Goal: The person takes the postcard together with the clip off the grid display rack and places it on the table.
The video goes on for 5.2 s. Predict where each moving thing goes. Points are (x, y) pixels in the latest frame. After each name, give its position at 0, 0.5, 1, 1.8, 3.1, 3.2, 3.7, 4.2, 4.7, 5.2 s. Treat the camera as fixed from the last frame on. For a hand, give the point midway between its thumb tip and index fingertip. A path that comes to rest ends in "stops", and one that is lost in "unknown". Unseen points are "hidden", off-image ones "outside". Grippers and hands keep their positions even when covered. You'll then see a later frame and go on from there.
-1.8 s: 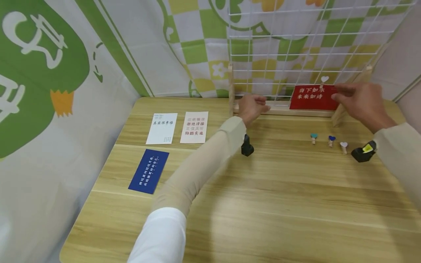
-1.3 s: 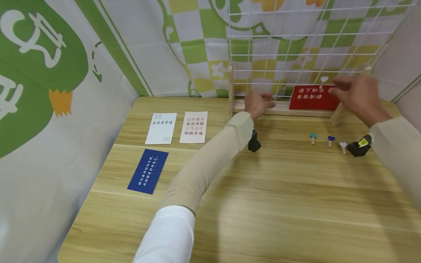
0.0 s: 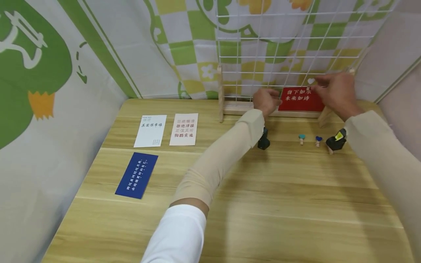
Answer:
red postcard with white text: (302, 99) (302, 99) (302, 99) (300, 99) (299, 101) (299, 101) (296, 103) (292, 101) (282, 100) (271, 98)
left hand: (273, 99) (273, 100) (275, 100) (274, 96) (272, 98) (271, 98) (268, 100) (262, 100) (250, 101) (239, 101)

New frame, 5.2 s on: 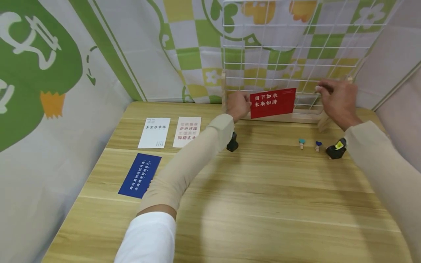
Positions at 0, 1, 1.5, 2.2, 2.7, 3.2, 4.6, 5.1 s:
red postcard with white text: (272, 103) (253, 100) (238, 100) (224, 105) (213, 108) (202, 110) (186, 136) (180, 149)
wooden clip with white heart: (317, 89) (330, 95) (336, 101) (342, 113) (343, 122) (347, 127) (345, 150) (344, 152)
left hand: (241, 105) (224, 107) (210, 109) (197, 116) (188, 119) (178, 123) (164, 149) (158, 162)
right hand: (308, 87) (322, 92) (328, 99) (335, 111) (337, 118) (339, 124) (336, 145) (335, 148)

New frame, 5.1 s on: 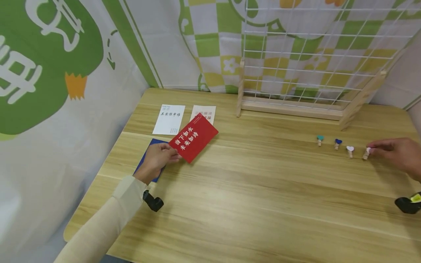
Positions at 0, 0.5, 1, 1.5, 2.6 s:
red postcard with white text: (193, 138) (191, 150) (189, 158) (186, 160) (187, 162)
left hand: (172, 149) (169, 160) (167, 169) (167, 172) (171, 178)

